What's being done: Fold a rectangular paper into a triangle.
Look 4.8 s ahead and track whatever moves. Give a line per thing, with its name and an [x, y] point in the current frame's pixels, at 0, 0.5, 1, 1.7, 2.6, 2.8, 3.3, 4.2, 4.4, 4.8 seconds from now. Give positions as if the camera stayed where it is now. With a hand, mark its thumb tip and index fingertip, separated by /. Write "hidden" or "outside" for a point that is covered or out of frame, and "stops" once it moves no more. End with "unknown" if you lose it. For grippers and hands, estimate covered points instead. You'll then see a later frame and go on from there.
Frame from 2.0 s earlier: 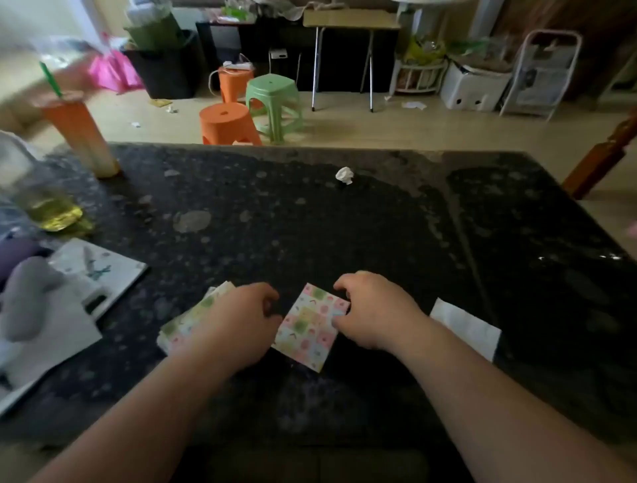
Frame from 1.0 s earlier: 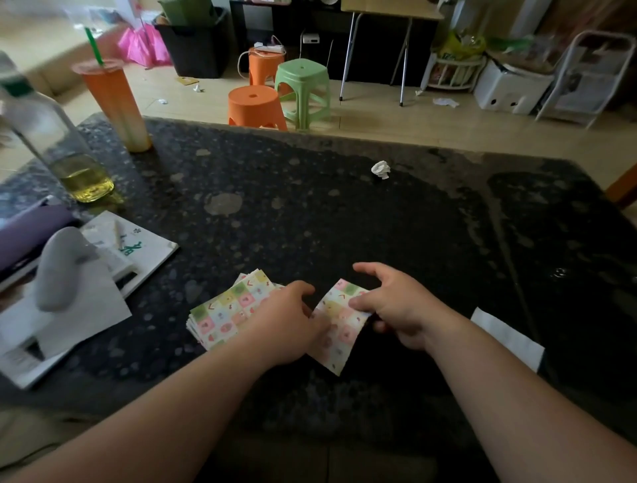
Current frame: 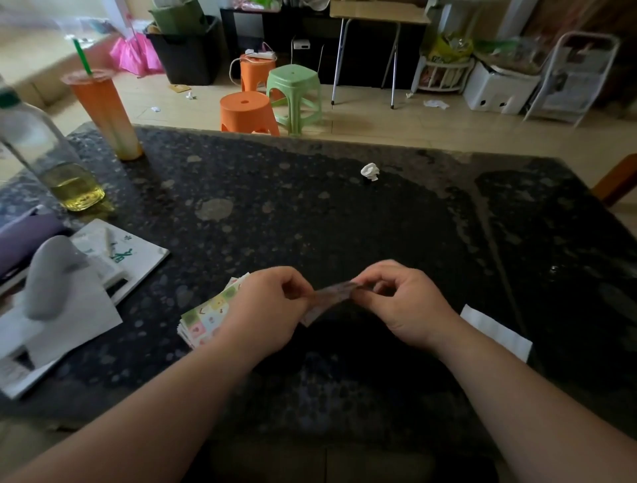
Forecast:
pastel patterned paper sheet with white back: [328, 299] [332, 327] [331, 332] [329, 332] [329, 328] [331, 327] [334, 332] [333, 333] [332, 333] [327, 336]
left hand: [316, 297]/[312, 297] [327, 335]/[315, 345] [328, 335]/[316, 329] [323, 342]/[327, 321] [350, 392]/[354, 324] [355, 392]/[358, 330] [356, 391]/[364, 336] [353, 392]/[355, 343] [354, 386]/[358, 340] [338, 391]/[334, 346]
right hand: [346, 290]/[347, 286] [346, 337]/[350, 344] [343, 321]/[346, 330] [348, 323]/[351, 330] [382, 325]/[368, 323] [405, 359]/[372, 313] [376, 410]/[350, 333] [391, 401]/[368, 336] [366, 416]/[344, 338] [367, 404]/[345, 347]

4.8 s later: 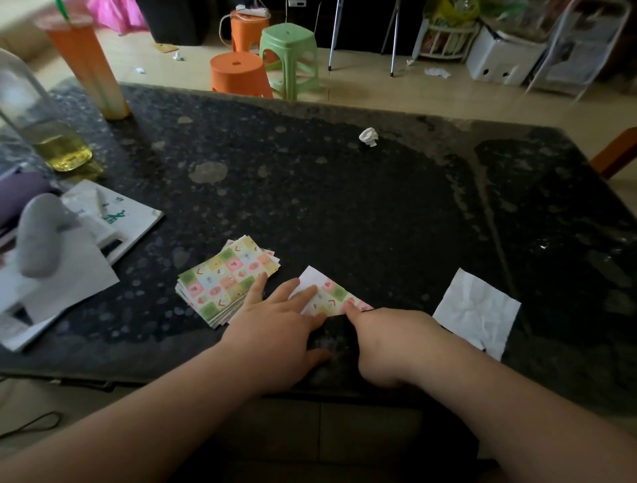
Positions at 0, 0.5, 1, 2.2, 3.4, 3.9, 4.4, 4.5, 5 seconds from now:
pastel patterned paper sheet with white back: [324, 294] [318, 298] [315, 295] [347, 257] [352, 256] [356, 220] [353, 229] stops
left hand: [335, 344]/[332, 304] [305, 356]/[307, 305] [305, 297]/[285, 280] [333, 260]/[332, 260] [331, 260]/[339, 247] [323, 236]/[337, 250] [323, 243]/[326, 252] [324, 242]/[326, 251] [326, 237]/[310, 220]
right hand: [363, 356]/[342, 305] [365, 349]/[341, 302] [330, 301]/[355, 272] [358, 265]/[358, 272] [362, 259]/[350, 248] [359, 236]/[349, 244] [355, 244]/[361, 246] [355, 246]/[363, 248] [352, 246]/[353, 243]

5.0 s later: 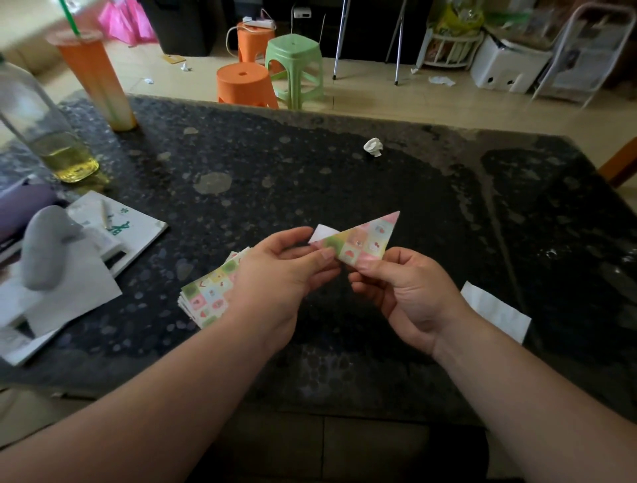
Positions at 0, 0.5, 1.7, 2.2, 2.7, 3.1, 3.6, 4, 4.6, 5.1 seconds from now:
pastel patterned paper sheet with white back: [358, 240] [355, 260] [353, 242] [353, 246] [352, 250] [355, 241] [360, 222] [363, 223] [366, 240] [368, 246]
left hand: [330, 252]/[313, 235] [329, 240]/[334, 243] [318, 241]/[329, 247] [332, 256]/[339, 257] [337, 259]/[339, 256] [330, 250]/[335, 251] [347, 261]/[354, 262] [348, 264]/[354, 265] [346, 274]/[349, 275] [334, 261]/[332, 268]
right hand: [356, 261]/[357, 258] [336, 281]/[333, 269] [353, 263]/[370, 263] [352, 267]/[365, 267] [350, 268]/[362, 265] [358, 263]/[372, 262] [356, 244]/[348, 243] [357, 242]/[356, 246] [408, 220]/[407, 239] [368, 262]/[376, 279]

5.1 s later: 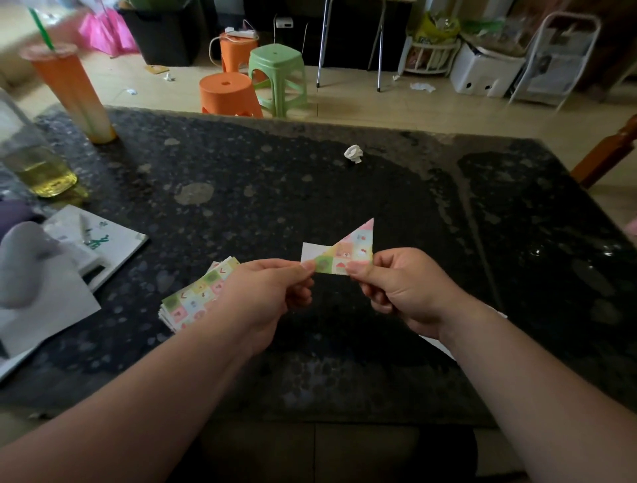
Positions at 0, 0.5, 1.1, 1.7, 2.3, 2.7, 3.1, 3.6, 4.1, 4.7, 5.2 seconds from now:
pastel patterned paper sheet with white back: [344, 252] [343, 258] [322, 260] [326, 276] [324, 273] [331, 290] [334, 287] [335, 295] [346, 295] [344, 288] [349, 279]
left hand: [312, 268]/[310, 275] [308, 264]/[315, 267] [304, 268]/[306, 266] [301, 270]/[301, 266] [304, 274]/[302, 267] [308, 301]/[323, 278] [315, 303]/[324, 286] [314, 318]/[315, 282] [331, 266]/[324, 301] [316, 288]/[318, 271] [330, 292]/[324, 254]
right hand: [345, 268]/[354, 284] [335, 276]/[337, 268] [359, 253]/[355, 284] [334, 295]/[347, 279] [325, 295]/[328, 266] [347, 275]/[335, 268] [345, 288]/[338, 270] [350, 288]/[336, 268] [347, 280]/[345, 265] [353, 271]/[352, 261] [356, 258]/[356, 241]

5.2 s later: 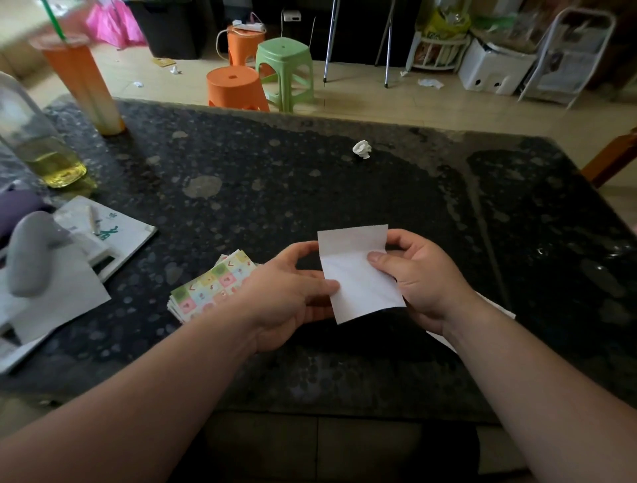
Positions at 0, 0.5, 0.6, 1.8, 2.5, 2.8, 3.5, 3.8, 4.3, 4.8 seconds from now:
pastel patterned paper sheet with white back: [358, 274] [337, 314] [339, 311] [339, 314] [337, 330] [337, 329] [344, 322] [340, 323] [360, 305] [362, 277]
left hand: [339, 286]/[333, 248] [329, 308]/[324, 304] [333, 315]/[334, 301] [317, 306]/[311, 296] [325, 327]/[340, 286] [321, 331]/[340, 286] [331, 336]/[338, 291] [331, 308]/[338, 301] [329, 283]/[331, 284] [327, 282]/[330, 265]
right hand: [365, 253]/[365, 236] [344, 305]/[354, 273] [342, 305]/[365, 269] [373, 334]/[376, 329] [345, 336]/[324, 292] [347, 351]/[334, 296] [362, 332]/[359, 278] [339, 301]/[354, 295] [357, 284]/[360, 278] [379, 267]/[371, 216]

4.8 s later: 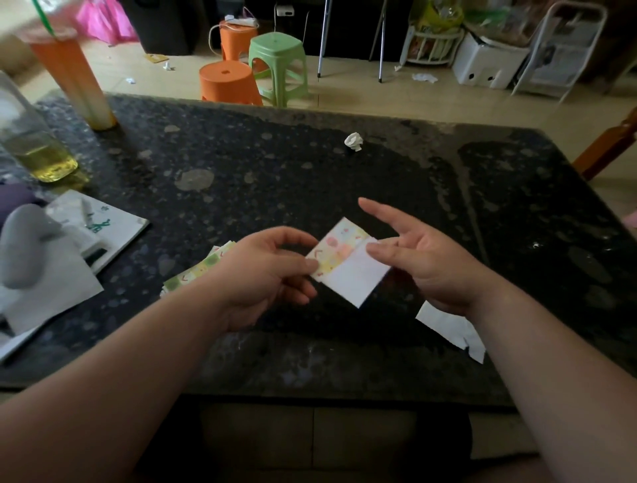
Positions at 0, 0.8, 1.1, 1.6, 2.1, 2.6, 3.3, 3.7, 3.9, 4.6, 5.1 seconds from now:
pastel patterned paper sheet with white back: [349, 262] [357, 240] [353, 237] [345, 227] [358, 239] [352, 253] [338, 259] [333, 249] [336, 253] stops
left hand: [315, 268]/[318, 251] [321, 260]/[328, 247] [326, 258]/[332, 248] [310, 230]/[313, 238] [321, 234]/[328, 254] [323, 257]/[323, 241] [321, 250]/[330, 249] [315, 242]/[319, 238] [320, 248]/[323, 242] [315, 241]/[323, 222] [298, 252]/[300, 236]
right hand: [365, 252]/[357, 202] [375, 254]/[370, 236] [374, 252]/[372, 243] [366, 238]/[361, 245] [356, 270]/[356, 254] [369, 240]/[378, 231] [350, 245]/[367, 213] [351, 239]/[358, 230] [361, 229]/[360, 236] [366, 229]/[369, 238] [363, 229]/[369, 238]

